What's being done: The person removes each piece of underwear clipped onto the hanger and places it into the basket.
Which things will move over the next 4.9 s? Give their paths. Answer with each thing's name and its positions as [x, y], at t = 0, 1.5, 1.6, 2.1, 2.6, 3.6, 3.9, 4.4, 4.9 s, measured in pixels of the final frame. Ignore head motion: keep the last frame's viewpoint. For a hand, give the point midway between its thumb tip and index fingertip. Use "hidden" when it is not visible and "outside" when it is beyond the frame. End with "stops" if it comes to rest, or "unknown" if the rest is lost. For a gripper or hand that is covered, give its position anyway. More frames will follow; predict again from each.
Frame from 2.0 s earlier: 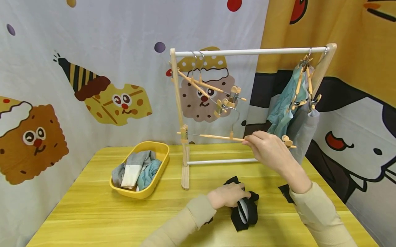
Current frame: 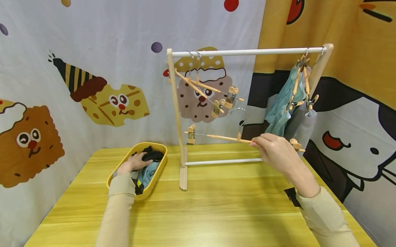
black underwear: [150, 155] [140, 159] stops
wooden clip hanger: [239, 140] [247, 132] [248, 130] [247, 114] [243, 89] [218, 84] [217, 84] stops
left hand: [148, 158] [181, 120] stops
right hand: [252, 146] [261, 140] [262, 139] [263, 123] [257, 95] [229, 90] [225, 89] [228, 85] [265, 69]

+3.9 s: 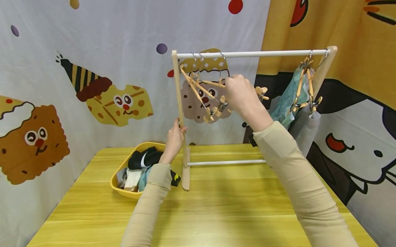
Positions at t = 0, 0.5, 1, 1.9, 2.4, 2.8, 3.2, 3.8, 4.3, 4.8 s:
wooden clip hanger: [300, 86] [300, 86] [301, 80] [303, 70] [296, 86] [292, 80] [290, 81] [287, 90] [278, 99] [269, 111]
teal underwear: [285, 106] [285, 106] [285, 106] [281, 117] [279, 120] [277, 117] [275, 118] [272, 124] [269, 132] [264, 143]
right hand: [229, 90] [232, 86] [268, 71] [302, 91] [299, 87] [296, 84] [295, 87] [293, 99] [286, 109] [276, 120]

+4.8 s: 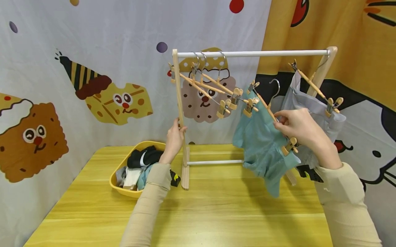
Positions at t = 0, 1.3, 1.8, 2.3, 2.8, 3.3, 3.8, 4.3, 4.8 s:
wooden clip hanger: [269, 111] [257, 140] [250, 144] [242, 146] [241, 144] [239, 141] stops
teal underwear: [264, 143] [258, 170] [253, 173] [249, 174] [243, 172] [240, 167] [238, 168] [263, 192] [266, 193]
left hand: [185, 122] [204, 119] [209, 118] [208, 117] [203, 121] [200, 122] stops
right hand: [276, 120] [272, 153] [268, 158] [261, 159] [257, 153] [257, 148] stops

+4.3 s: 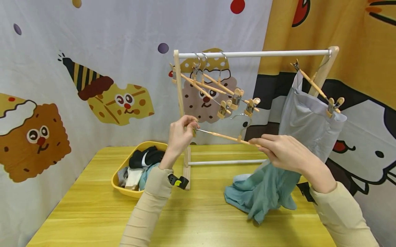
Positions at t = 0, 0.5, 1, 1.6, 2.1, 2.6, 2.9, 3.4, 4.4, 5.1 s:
wooden clip hanger: [239, 141] [238, 141] [235, 142] [231, 144] [224, 142] [221, 139] stops
teal underwear: [264, 192] [267, 193] [264, 193] [264, 192] [260, 187] [260, 183] [259, 183] [258, 182] [257, 183] [253, 204]
left hand: [198, 122] [198, 122] [222, 130] [229, 145] [222, 142] [218, 139] stops
right hand: [257, 148] [257, 148] [253, 148] [250, 149] [261, 141] [270, 138] [271, 139] [272, 140] [271, 139] [269, 137]

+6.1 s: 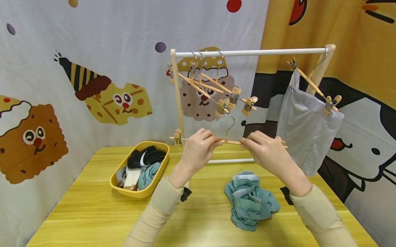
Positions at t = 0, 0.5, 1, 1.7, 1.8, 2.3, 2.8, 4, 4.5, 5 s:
wooden clip hanger: [226, 141] [234, 138] [235, 138] [236, 139] [237, 139] [239, 139] [240, 138] [244, 139] stops
teal underwear: [250, 201] [250, 201] [250, 201] [255, 203] [254, 204] [251, 208] [237, 200] [155, 153] [149, 161] [148, 162]
left hand: [224, 142] [232, 147] [257, 188] [260, 205] [257, 204] [252, 202] [238, 193] [150, 143] [145, 155] [147, 166]
right hand: [242, 143] [250, 141] [250, 140] [252, 141] [252, 141] [255, 142] [258, 142] [261, 143] stops

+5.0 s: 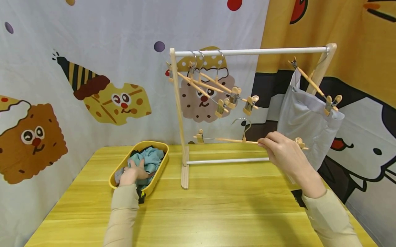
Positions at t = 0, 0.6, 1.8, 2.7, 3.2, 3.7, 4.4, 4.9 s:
wooden clip hanger: [244, 141] [249, 142] [263, 131] [255, 76] [242, 79] [234, 83] [234, 84] [240, 83]
teal underwear: [147, 162] [151, 160] [140, 165] stops
left hand: [146, 166] [153, 158] [183, 119] stops
right hand: [261, 145] [265, 146] [280, 136] [273, 81] [259, 84] [250, 86] [251, 87] [252, 82]

